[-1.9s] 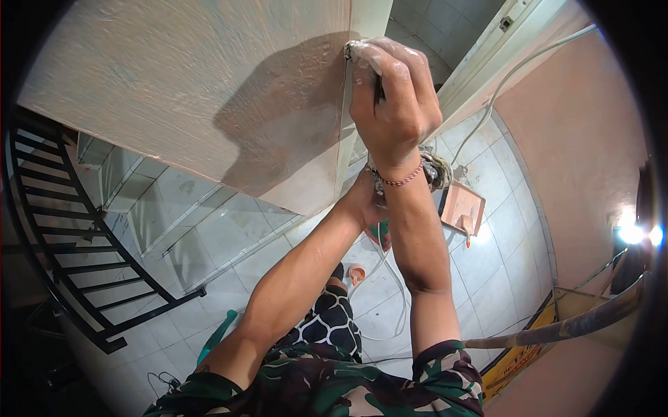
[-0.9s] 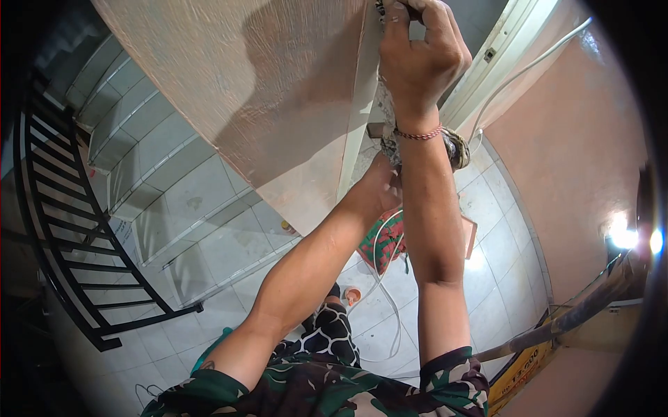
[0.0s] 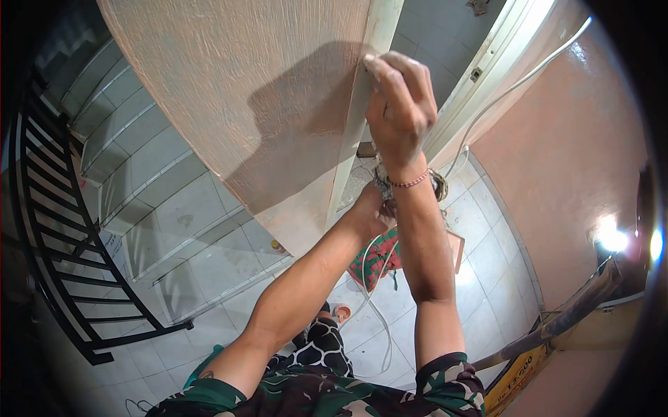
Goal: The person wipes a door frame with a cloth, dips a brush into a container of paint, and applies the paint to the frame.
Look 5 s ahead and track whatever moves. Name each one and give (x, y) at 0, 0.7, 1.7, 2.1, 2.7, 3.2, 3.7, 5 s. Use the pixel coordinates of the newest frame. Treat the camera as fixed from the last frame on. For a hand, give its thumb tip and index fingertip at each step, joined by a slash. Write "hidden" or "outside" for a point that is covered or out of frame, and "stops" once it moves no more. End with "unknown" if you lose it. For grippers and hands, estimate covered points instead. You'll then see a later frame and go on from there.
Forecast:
paint-stained grey cloth: (383, 179) (393, 149) (381, 185) (382, 191) (394, 163) (336, 304) (308, 297) (321, 296)
left hand: (393, 170)/(409, 174) (403, 147)/(419, 150) (396, 185)/(407, 185) (398, 186)/(408, 187) (388, 199)/(401, 199) (308, 289)/(318, 292) (288, 282)/(296, 281) (320, 287)/(325, 291)
right hand: (384, 76)/(373, 61) outside (372, 80)/(366, 68) (369, 89)/(365, 77) (423, 115)/(428, 107) (385, 293)/(384, 287) (345, 284)/(346, 281) (337, 266)/(336, 265)

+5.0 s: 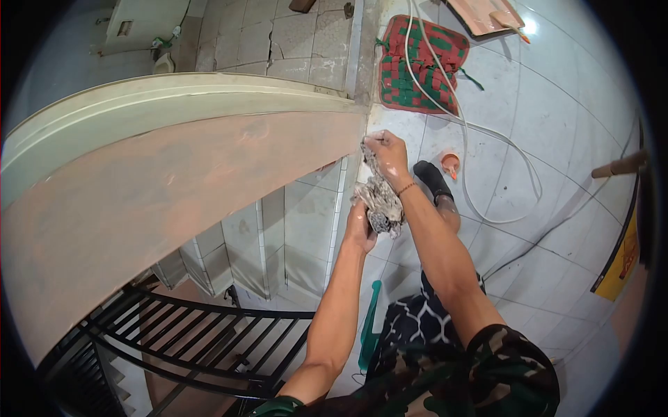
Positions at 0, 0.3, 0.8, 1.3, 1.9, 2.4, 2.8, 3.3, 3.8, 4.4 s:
paint-stained grey cloth: (380, 198) (362, 175) (344, 160) (355, 147) (345, 143) (333, 141) (337, 139) (322, 148) (395, 198) (380, 227)
left hand: (365, 190)/(379, 186) (354, 169)/(363, 166) (336, 154)/(348, 149) (345, 140)/(356, 137) (333, 138)/(343, 134) (320, 133)/(330, 131) (325, 131)/(332, 129) (309, 152)/(320, 143) (389, 196)/(391, 193) (370, 219)/(376, 222)
right hand: (365, 141)/(365, 139) (347, 124)/(347, 124) (329, 108)/(331, 109) (337, 112)/(338, 111) (329, 114)/(332, 111) (322, 111)/(327, 110) (326, 109)/(330, 107) (308, 108)/(308, 109) (378, 165)/(381, 160) (421, 207)/(422, 205)

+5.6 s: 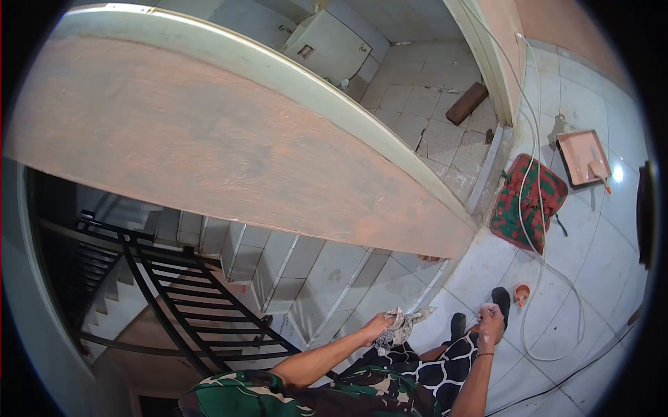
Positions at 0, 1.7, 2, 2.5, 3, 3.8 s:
paint-stained grey cloth: (398, 327) (360, 315) hidden hidden hidden (425, 314)
left hand: (394, 320)/(397, 320) (353, 311)/(363, 319) (357, 297)/(369, 305) (329, 201)/(347, 209) (359, 289)/(372, 298) (411, 314)/(421, 307)
right hand: (483, 307)/(483, 308) (440, 288)/(436, 282) unknown

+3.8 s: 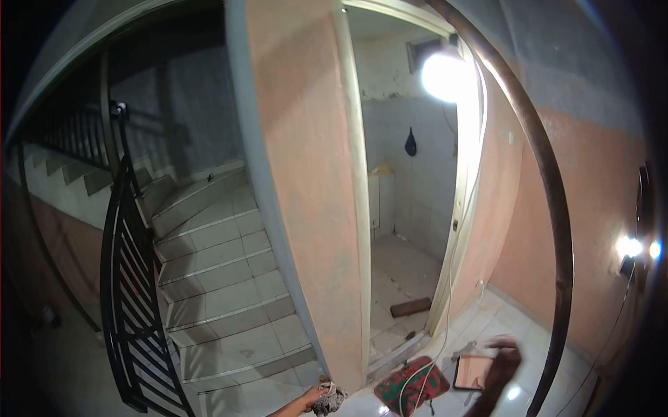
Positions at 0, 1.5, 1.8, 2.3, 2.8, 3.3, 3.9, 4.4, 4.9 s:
paint-stained grey cloth: (329, 398) outside stops
small plastic container of peach paint: outside outside outside outside (395, 416) (405, 379) (383, 358) (349, 363) (345, 347)
paintbrush with orange handle: outside outside outside outside outside (404, 371) (355, 344) (313, 349) (322, 320)
left hand: (329, 389)/(333, 390) outside outside outside outside/(404, 406) (403, 394)/(405, 355) (389, 366)/(366, 335) (346, 366)/(321, 339) (354, 372)/(307, 328)
right hand: (501, 355)/(492, 348) outside outside outside outside (426, 377)/(430, 382) (394, 333)/(404, 333) (371, 372)/(368, 338) (355, 376)/(363, 334)

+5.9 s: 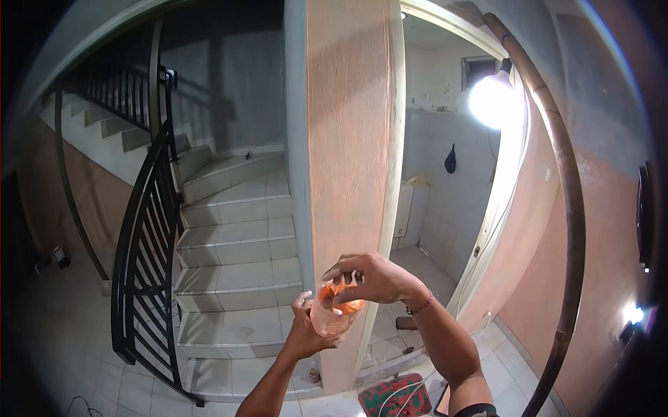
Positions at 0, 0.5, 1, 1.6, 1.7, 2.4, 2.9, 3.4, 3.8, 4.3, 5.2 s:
small plastic container of peach paint: (336, 311) (321, 301) (319, 310) (315, 317) (313, 318) (309, 319) (306, 313) (305, 303) (309, 302) (308, 308) (285, 125)
paintbrush with orange handle: (338, 295) (337, 282) (330, 278) (318, 284) (319, 285) (316, 286) (315, 305) (317, 304) (325, 279) (319, 274) (329, 63)
left hand: (342, 336)/(307, 294) (334, 330)/(296, 290) (330, 338)/(294, 299) (325, 345)/(291, 306) (324, 345)/(290, 307) (323, 346)/(287, 308) (321, 342)/(286, 301) (322, 330)/(289, 291) (322, 325)/(287, 293) (318, 325)/(285, 298) (308, 151)/(256, 127)
right hand: (336, 297)/(330, 275) (345, 294)/(336, 275) (331, 280)/(333, 267) (319, 282)/(318, 268) (318, 284)/(318, 268) (318, 292)/(313, 271) (327, 309)/(315, 296) (336, 309)/(322, 299) (327, 285)/(326, 271) (320, 252)/(323, 257) (350, 58)/(352, 49)

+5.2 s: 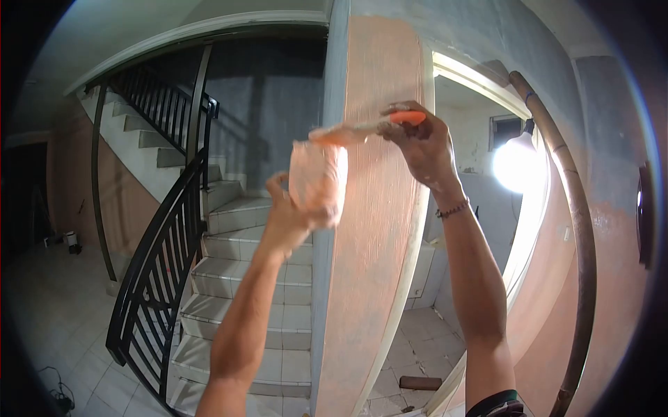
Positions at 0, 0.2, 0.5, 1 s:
small plastic container of peach paint: (317, 181) (319, 114) (324, 66) (309, 68)
paintbrush with orange handle: (363, 129) (373, 75) (377, 27) (359, 66)
left hand: (336, 210)/(290, 179) (338, 138)/(291, 117) (343, 80)/(290, 66) (326, 81)/(274, 62)
right hand: (383, 127)/(385, 117) (386, 76)/(390, 66) (382, 31)/(391, 22) (363, 75)/(363, 63)

